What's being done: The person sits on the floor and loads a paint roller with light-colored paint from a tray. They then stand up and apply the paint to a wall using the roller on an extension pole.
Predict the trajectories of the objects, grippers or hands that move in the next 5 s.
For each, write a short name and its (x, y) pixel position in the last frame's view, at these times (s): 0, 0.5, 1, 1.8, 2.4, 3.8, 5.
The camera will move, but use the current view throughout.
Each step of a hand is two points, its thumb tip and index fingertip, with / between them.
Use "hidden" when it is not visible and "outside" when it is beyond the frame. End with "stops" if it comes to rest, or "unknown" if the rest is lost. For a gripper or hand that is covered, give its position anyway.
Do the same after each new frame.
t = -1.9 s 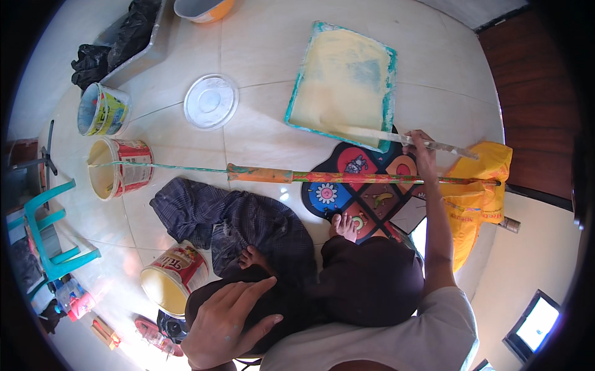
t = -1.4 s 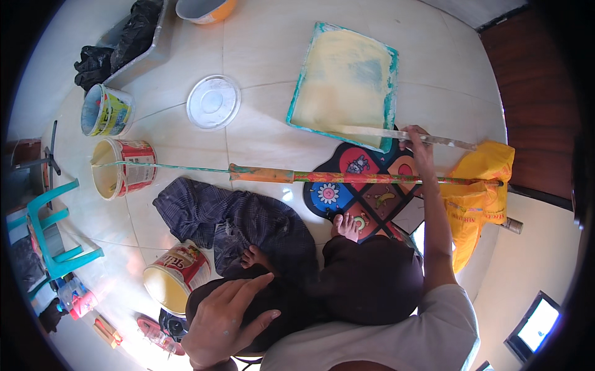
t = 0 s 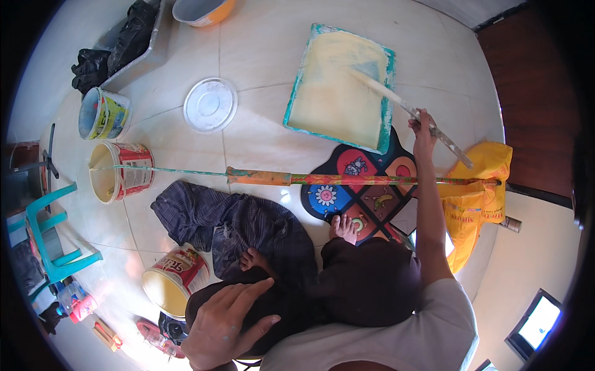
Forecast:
paint-stained wooden stirring stick: (414, 112) (395, 97) (407, 132) (411, 141) (420, 134) (420, 135) (429, 135)
right hand: (424, 112)/(416, 111) (405, 93)/(396, 92) (422, 129)/(412, 130) (420, 134)/(410, 138) (427, 127)/(418, 130) (429, 129)/(421, 133) (421, 123)/(417, 131)

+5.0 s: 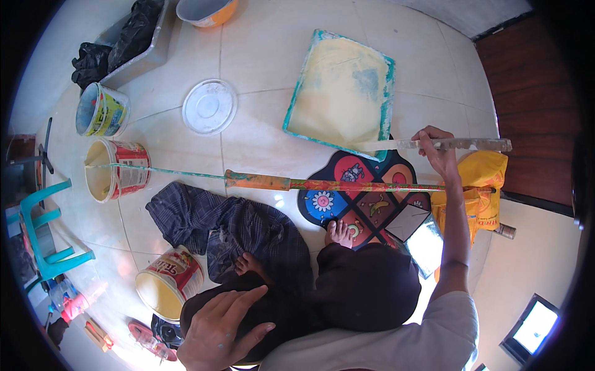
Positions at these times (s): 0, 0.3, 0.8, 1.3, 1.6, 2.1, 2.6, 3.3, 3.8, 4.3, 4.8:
paint-stained wooden stirring stick: (428, 144) (436, 140) (416, 143) (395, 145) (412, 143) (402, 139) (390, 136) (409, 139) (406, 143) (412, 151) (414, 149)
right hand: (420, 132)/(416, 140) (429, 128)/(425, 134) (392, 130)/(389, 135) (395, 135)/(387, 139) (411, 132)/(402, 138) (403, 128)/(394, 133) (393, 127)/(384, 132) (412, 129)/(403, 134) (415, 134)/(406, 140) (419, 143)/(411, 147) (420, 141)/(412, 146)

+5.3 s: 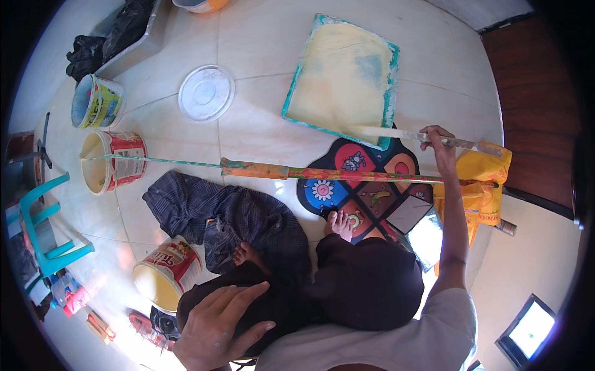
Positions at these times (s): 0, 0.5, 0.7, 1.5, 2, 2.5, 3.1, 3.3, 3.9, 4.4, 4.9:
paint-stained wooden stirring stick: (428, 137) (437, 131) (439, 135) (435, 130) (407, 124) (406, 129) (401, 128) (421, 141) (400, 119) (390, 122) (429, 144)
right hand: (430, 128)/(421, 133) (437, 120)/(431, 126) (435, 123)/(430, 131) (411, 120)/(413, 130) (393, 111)/(387, 119) (409, 119)/(400, 124) (403, 118)/(393, 122) (422, 132)/(411, 135) (401, 110)/(392, 114) (390, 112)/(380, 117) (438, 135)/(429, 139)

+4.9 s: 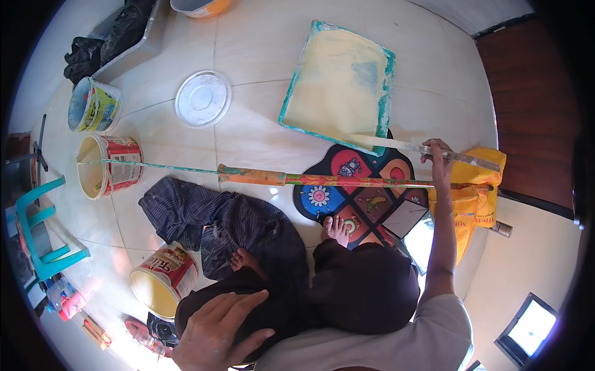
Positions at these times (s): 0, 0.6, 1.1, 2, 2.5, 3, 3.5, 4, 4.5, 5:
paint-stained wooden stirring stick: (425, 149) (425, 143) (429, 141) (436, 142) (437, 140) (427, 137) (436, 145) (430, 147) (437, 143) (439, 145)
right hand: (434, 140)/(425, 144) (436, 137)/(426, 140) (438, 134)/(429, 139) (441, 129)/(434, 137) (431, 128)/(426, 136) (412, 124)/(410, 131) (425, 132)/(420, 136) (421, 134)/(417, 139) (425, 128)/(420, 134) (432, 131)/(425, 137)

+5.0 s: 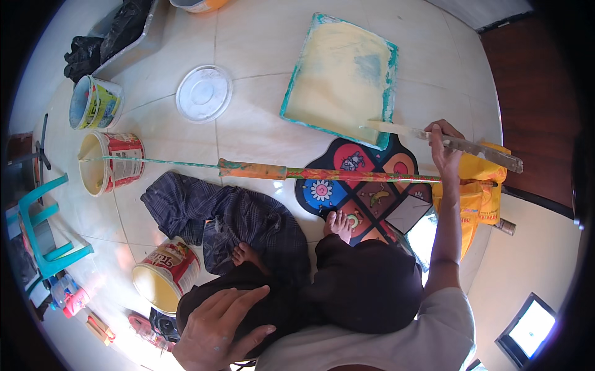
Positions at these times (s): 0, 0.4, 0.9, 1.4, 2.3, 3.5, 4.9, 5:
paint-stained wooden stirring stick: (443, 139) (434, 142) (433, 142) (427, 138) (399, 125) (423, 129) (436, 125) (433, 123)
left hand: (274, 332)/(261, 289) (274, 331)/(260, 289) (266, 330)/(259, 292) (265, 330)/(260, 292) (267, 325)/(260, 285) (263, 335)/(257, 294) (268, 334)/(262, 295) (268, 334)/(262, 294)
right hand: (435, 125)/(428, 131) (434, 128)/(426, 135) (434, 130)/(425, 136) (431, 127)/(422, 132) (399, 114)/(391, 120) (431, 120)/(422, 123) (436, 112)/(428, 118) (432, 111)/(424, 117)

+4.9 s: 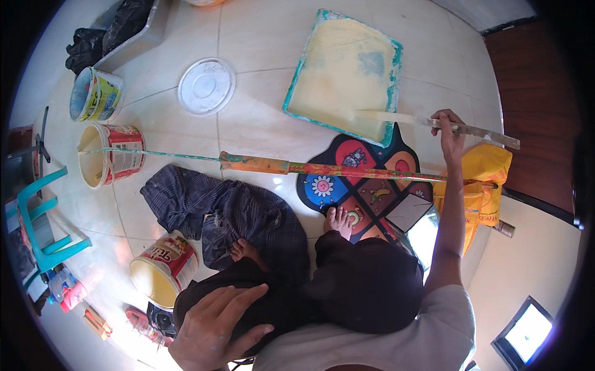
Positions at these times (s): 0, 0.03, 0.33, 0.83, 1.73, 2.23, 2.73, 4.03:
paint-stained wooden stirring stick: (439, 123) (436, 121) (425, 123) (445, 119) (442, 131) (389, 100) (446, 130) (431, 100)
right hand: (440, 111)/(431, 117) (435, 109)/(427, 115) (425, 112)/(417, 119) (439, 105)/(434, 114) (420, 118)/(420, 127) (368, 89)/(366, 98) (432, 118)/(428, 126) (414, 90)/(412, 98)

